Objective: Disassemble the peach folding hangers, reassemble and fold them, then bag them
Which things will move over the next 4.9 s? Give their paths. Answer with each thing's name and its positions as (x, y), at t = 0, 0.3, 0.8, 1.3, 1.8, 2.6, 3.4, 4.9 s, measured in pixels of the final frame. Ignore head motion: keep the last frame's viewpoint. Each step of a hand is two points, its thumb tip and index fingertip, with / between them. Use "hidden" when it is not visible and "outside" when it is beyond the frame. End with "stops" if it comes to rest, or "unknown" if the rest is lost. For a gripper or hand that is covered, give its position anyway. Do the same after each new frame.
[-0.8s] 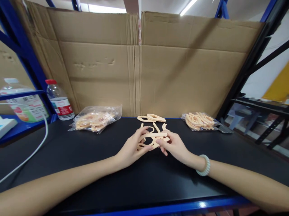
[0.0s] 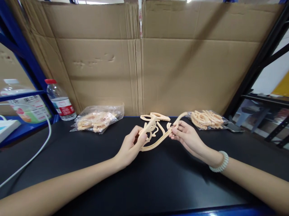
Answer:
peach folding hanger: (156, 137) (157, 142) (150, 154) (150, 156) (149, 156) (145, 145) (147, 146) (145, 140)
left hand: (147, 134)/(146, 139) (153, 139)/(157, 145) (160, 147)/(161, 150) (159, 148)/(153, 159) (159, 145)/(154, 156) (148, 136)/(152, 130) (146, 127)/(153, 129) (147, 129)/(148, 138)
right hand: (171, 129)/(173, 128) (167, 135)/(168, 132) (163, 144)/(160, 145) (165, 144)/(161, 149) (165, 146)/(162, 150) (180, 127)/(175, 121) (153, 164)/(151, 159) (167, 135)/(166, 134)

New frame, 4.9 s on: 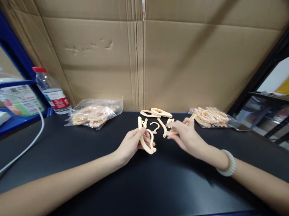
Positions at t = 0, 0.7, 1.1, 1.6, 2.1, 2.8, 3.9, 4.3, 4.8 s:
peach folding hanger: (145, 138) (146, 138) (149, 141) (150, 141) (151, 137) (154, 144) (142, 149) (146, 143) (149, 148)
curved peach hanger arm: (183, 125) (165, 125) stops
short peach hanger end piece: hidden hidden hidden hidden (173, 140) (177, 157) (177, 122) (177, 126) (176, 125)
left hand: (148, 126)/(148, 136) (149, 127)/(149, 136) (153, 131)/(153, 136) (155, 137)/(152, 135) (151, 136)/(152, 130) (150, 145)/(151, 147) (148, 129)/(147, 134) (144, 127)/(144, 132) (147, 130)/(145, 131)
right hand: (170, 133)/(169, 133) (170, 134)/(164, 135) (164, 149)/(155, 148) (161, 156)/(156, 156) (168, 131)/(164, 129) (160, 142)/(159, 151) (180, 121)/(176, 122) (181, 125)/(171, 125) (159, 162)/(156, 156)

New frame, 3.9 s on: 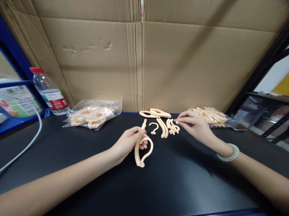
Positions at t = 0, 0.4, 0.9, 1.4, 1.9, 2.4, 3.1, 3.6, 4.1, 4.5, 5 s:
peach folding hanger: (141, 150) (145, 143) (148, 148) (153, 148) (132, 126) (143, 128) (138, 124) stops
curved peach hanger arm: (165, 127) (165, 127) (165, 127) (165, 127) (165, 127) (165, 127) (165, 127) (165, 127) (164, 121) (167, 121) (166, 122)
peach hanger hook: hidden hidden (158, 138) (161, 139) (164, 141) (164, 131) (150, 128) (154, 125) stops
left hand: (147, 130)/(147, 135) (144, 128)/(143, 132) (147, 130)/(144, 131) (156, 152)/(157, 152) (147, 144)/(151, 152) (140, 138)/(146, 140) (144, 140)/(149, 140) (144, 139)/(148, 139) stops
right hand: (179, 121)/(175, 122) (180, 125)/(170, 126) (158, 162)/(156, 156) (160, 156)/(163, 156) (163, 147)/(162, 148) (165, 134)/(162, 132) (152, 134)/(149, 129) (175, 135)/(168, 124) (169, 144)/(159, 133) (170, 143)/(163, 132) (163, 140)/(155, 131)

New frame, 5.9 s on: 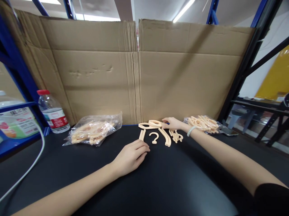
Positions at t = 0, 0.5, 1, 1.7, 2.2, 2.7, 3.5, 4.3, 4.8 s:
peach folding hanger: (158, 124) (160, 119) (161, 145) (154, 146) (158, 153) (153, 164) (152, 174) (138, 157) (145, 160)
short peach hanger end piece: hidden hidden hidden hidden hidden hidden (179, 181) (180, 125) (179, 136)
left hand: (145, 152)/(151, 152) (145, 152)/(151, 153) (148, 149)/(150, 137) (143, 146)/(144, 140) (155, 163)/(159, 157) (158, 157)/(159, 155) (158, 161)/(156, 172) (147, 142)/(149, 144) (148, 143)/(152, 140)
right hand: (162, 127)/(161, 123) (162, 122)/(162, 118) (167, 140)/(162, 135) (168, 138)/(169, 140) (165, 144)/(168, 142) (161, 154)/(160, 153) (166, 166)/(167, 170) (180, 129)/(178, 124) (173, 138)/(168, 134)

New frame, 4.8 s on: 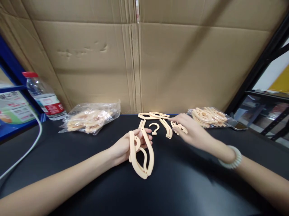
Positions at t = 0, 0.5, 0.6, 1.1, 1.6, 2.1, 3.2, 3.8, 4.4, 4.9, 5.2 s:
peach folding hanger: (141, 153) (146, 149) (148, 147) (143, 145) (144, 144) (144, 143) (150, 145) (147, 148) (144, 161) (136, 167) (133, 164)
curved peach hanger arm: hidden (164, 135) (167, 134) (176, 135) (167, 126) (166, 124) (169, 127) stops
short peach hanger end piece: hidden hidden hidden hidden hidden hidden hidden (172, 155) (171, 162) (156, 149) (177, 122)
left hand: (146, 134)/(150, 131) (139, 125)/(151, 133) (146, 132)/(152, 139) (147, 132)/(148, 144) (147, 132)/(149, 145) (146, 130)/(149, 141) (152, 143)/(153, 138) (148, 145)/(151, 139) (149, 153)/(147, 157) (150, 147)/(148, 155) (148, 137)/(149, 145)
right hand: (174, 130)/(169, 125) (153, 164)/(156, 163) (154, 160)/(157, 160) (162, 151)/(164, 158) (169, 133)/(165, 136) (164, 135)/(160, 136) (159, 147)/(151, 138) (160, 139)/(158, 141) (154, 152)/(157, 160) (159, 153)/(161, 159) (177, 123)/(174, 124)

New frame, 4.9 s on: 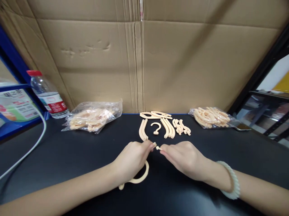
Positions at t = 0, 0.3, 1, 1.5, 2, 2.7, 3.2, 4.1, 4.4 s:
peach folding hanger: (139, 166) (136, 162) (147, 148) (149, 154) (156, 155) (158, 159) (159, 160) (140, 129) (139, 129)
short peach hanger end piece: (159, 148) (180, 121) (184, 126) (186, 127) (186, 127) (186, 127) (186, 127) hidden hidden
peach hanger hook: hidden hidden hidden (162, 142) (164, 143) (168, 145) (168, 145) (167, 141) (168, 134)
left hand: (152, 146)/(150, 154) (151, 136)/(151, 144) (141, 129)/(141, 135) (144, 129)/(144, 130) (158, 157)/(157, 157) (159, 160)/(156, 164) (160, 161)/(156, 166) (135, 137)/(144, 139) (143, 143)/(147, 137)
right hand: (162, 152)/(164, 159) (181, 123)/(177, 124) (186, 124)/(179, 125) (162, 167)/(160, 162) (163, 159)/(166, 159) (161, 165)/(165, 164) (161, 166)/(163, 167) (165, 146)/(163, 145) (166, 138)/(161, 135)

